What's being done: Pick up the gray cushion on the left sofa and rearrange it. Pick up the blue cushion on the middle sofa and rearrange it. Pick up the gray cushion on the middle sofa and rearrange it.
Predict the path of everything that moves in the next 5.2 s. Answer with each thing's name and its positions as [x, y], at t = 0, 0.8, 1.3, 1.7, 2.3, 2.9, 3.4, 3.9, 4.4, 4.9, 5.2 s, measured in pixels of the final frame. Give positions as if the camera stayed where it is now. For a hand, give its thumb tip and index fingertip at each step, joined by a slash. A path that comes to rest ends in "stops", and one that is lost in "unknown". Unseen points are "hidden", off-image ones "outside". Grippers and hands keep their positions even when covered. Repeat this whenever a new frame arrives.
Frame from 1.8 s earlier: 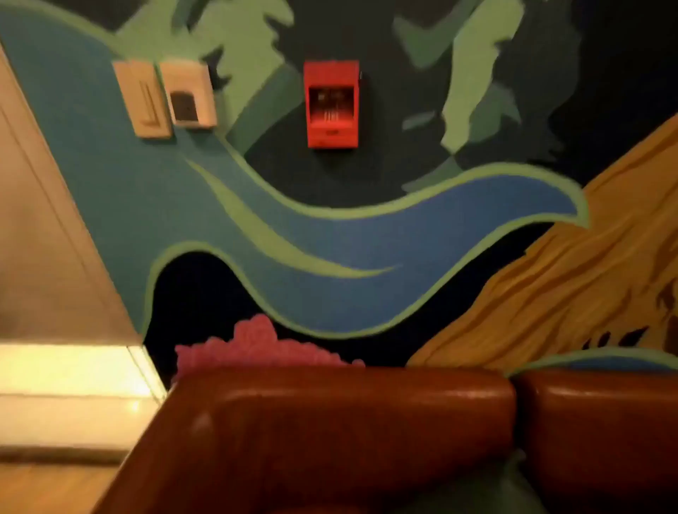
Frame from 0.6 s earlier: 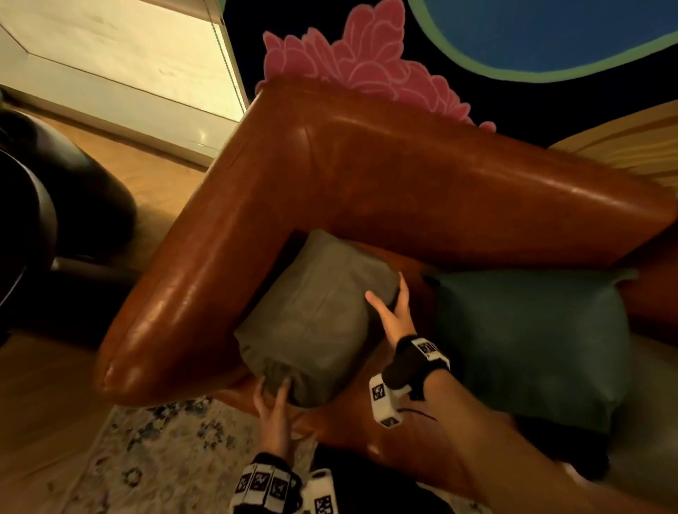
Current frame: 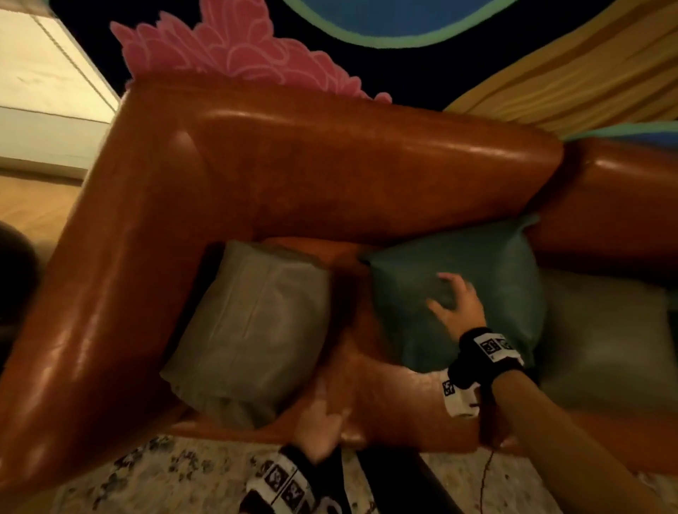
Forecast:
teal blue cushion: [458, 297] [456, 293] [410, 269] [408, 264] [400, 258] [360, 258] [314, 260] stops
gray cushion: [607, 339] [607, 339] [607, 339] [607, 339] [607, 339] [607, 339] [586, 337] [612, 324] [603, 295] [630, 300] [624, 293]
left hand: [356, 407]/[326, 388] [389, 259]/[388, 262] [389, 284]/[372, 229] [398, 265]/[382, 232] [414, 267]/[409, 273] [432, 310]/[403, 278] [550, 354]/[533, 343] [547, 312]/[529, 321] [614, 310]/[559, 269] [637, 311]/[592, 274] [638, 304]/[579, 269]
right hand: [427, 303]/[437, 279] [561, 262]/[548, 274] [511, 264]/[503, 260] [483, 298]/[488, 264] [500, 271]/[509, 258] [608, 342]/[628, 327] outside/[667, 361] outside outside outside outside

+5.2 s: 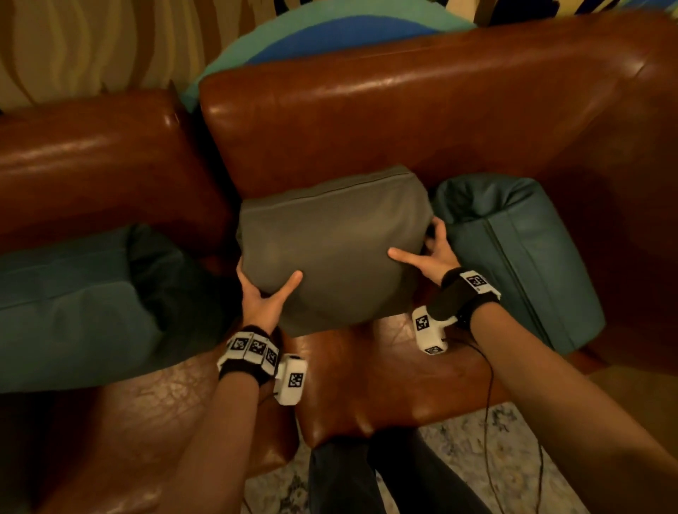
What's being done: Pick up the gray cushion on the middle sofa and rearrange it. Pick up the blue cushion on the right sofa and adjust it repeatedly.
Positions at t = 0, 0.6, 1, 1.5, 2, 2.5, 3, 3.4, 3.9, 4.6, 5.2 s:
gray cushion: [334, 251] [348, 324] [363, 345] [333, 259] [323, 246] [322, 234] stops
teal blue cushion with zipper: [519, 260] [519, 260] [519, 260] [519, 260] [519, 260] [485, 267] [508, 264] [516, 286] [558, 344] [524, 285] [520, 293]
left hand: [305, 275]/[251, 250] [234, 296]/[255, 327] [268, 347]/[264, 346] [275, 336]/[250, 285] [290, 302]/[254, 271] [427, 268]/[416, 220] [608, 295]/[601, 255] [608, 328]/[642, 320] [611, 258]/[618, 255] outside [570, 202]/[522, 191]
right hand: [389, 251]/[421, 215] [431, 249]/[428, 257] [421, 298]/[432, 278] [410, 296]/[428, 228] [390, 284]/[418, 213] [512, 347]/[502, 281] [621, 257]/[665, 198] [637, 291]/[673, 227] outside [644, 366]/[661, 342] outside

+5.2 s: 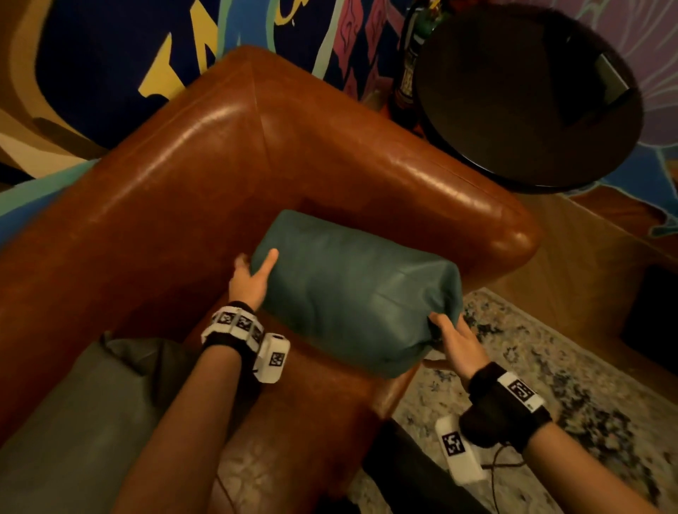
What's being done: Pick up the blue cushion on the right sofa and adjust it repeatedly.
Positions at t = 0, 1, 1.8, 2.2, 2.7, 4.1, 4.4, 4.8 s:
teal blue cushion with zipper: [358, 291] [357, 290] [360, 297] [357, 302] [356, 324] [343, 354] [351, 358] [335, 364]
left hand: [277, 254]/[251, 259] [284, 230]/[275, 236] [296, 238]/[258, 219] [279, 248]/[264, 244] [288, 254]/[237, 230] [262, 271]/[233, 266] [234, 270]/[225, 264] [243, 275]/[203, 263]
right hand: [430, 312]/[434, 298] [420, 313]/[429, 315] [451, 306]/[457, 322] [446, 306]/[453, 306] [463, 315]/[466, 326] [442, 370]/[468, 336] [283, 372]/[289, 325] [433, 369]/[445, 390]

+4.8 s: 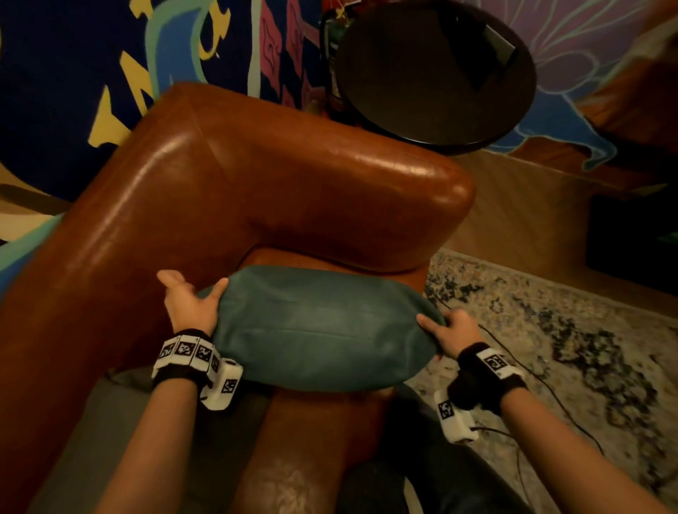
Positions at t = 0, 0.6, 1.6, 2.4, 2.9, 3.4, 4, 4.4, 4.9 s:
teal blue cushion with zipper: [323, 329] [323, 297] [312, 292] [325, 299] [329, 294] [368, 297] [338, 311] [343, 322] [343, 316]
left hand: [225, 279]/[186, 277] [255, 265]/[254, 268] [221, 254]/[208, 264] [215, 261]/[212, 274] [364, 309]/[350, 235] [282, 287]/[272, 274] [241, 291]/[232, 296] [243, 305]/[235, 309] [237, 296]/[231, 298]
right hand: [412, 315]/[427, 332] [294, 318]/[289, 278] [404, 262]/[405, 288] [422, 258]/[432, 287] [347, 256]/[368, 272] [452, 270]/[460, 275] [414, 281]/[418, 291] [437, 328]/[416, 316] [465, 295]/[453, 291]

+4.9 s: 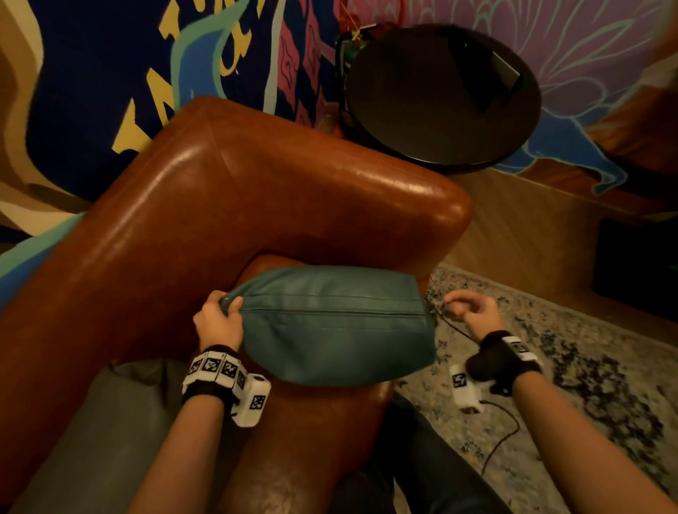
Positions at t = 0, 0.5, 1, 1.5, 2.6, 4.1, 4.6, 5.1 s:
teal blue cushion with zipper: [336, 324] [324, 324] [325, 330] [326, 332] [319, 338] [334, 322] [354, 317] [340, 327]
left hand: [235, 299]/[230, 300] [230, 299]/[222, 301] [220, 302]/[215, 306] [225, 309]/[221, 313] [214, 319]/[206, 321] [365, 348]/[318, 275] [271, 298]/[264, 289] [228, 263]/[227, 278]
right hand: [456, 311]/[442, 307] [417, 332]/[402, 328] [435, 321]/[442, 316] [421, 312]/[434, 313] [411, 325]/[426, 322] [378, 256]/[383, 261] [435, 290]/[456, 299] [453, 261]/[456, 290]

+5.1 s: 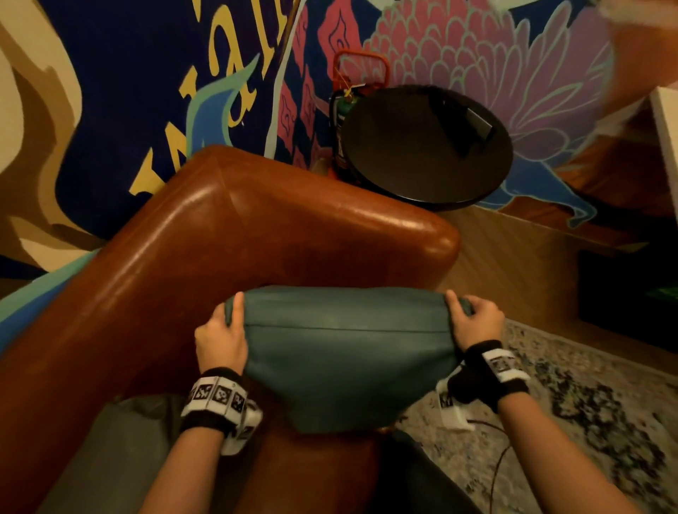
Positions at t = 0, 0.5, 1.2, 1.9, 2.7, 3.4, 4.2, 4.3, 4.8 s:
teal blue cushion with zipper: [346, 352] [341, 369] [313, 363] [322, 302] [320, 293] [325, 300] [322, 294] [323, 298] [320, 299]
left hand: [242, 293]/[238, 308] [343, 366]/[327, 314] [218, 321]/[206, 312] [321, 324]/[264, 293] [263, 224]/[236, 239] [250, 240]/[242, 247] [332, 322]/[331, 278] [320, 321]/[315, 277] [292, 308]/[256, 280]
right hand: [447, 288]/[452, 315] [320, 343]/[317, 351] [387, 355]/[405, 370] [328, 359]/[385, 316] [397, 260]/[397, 288] [406, 292]/[417, 322] [322, 348]/[328, 295] [333, 357]/[334, 300] [331, 343]/[329, 284]

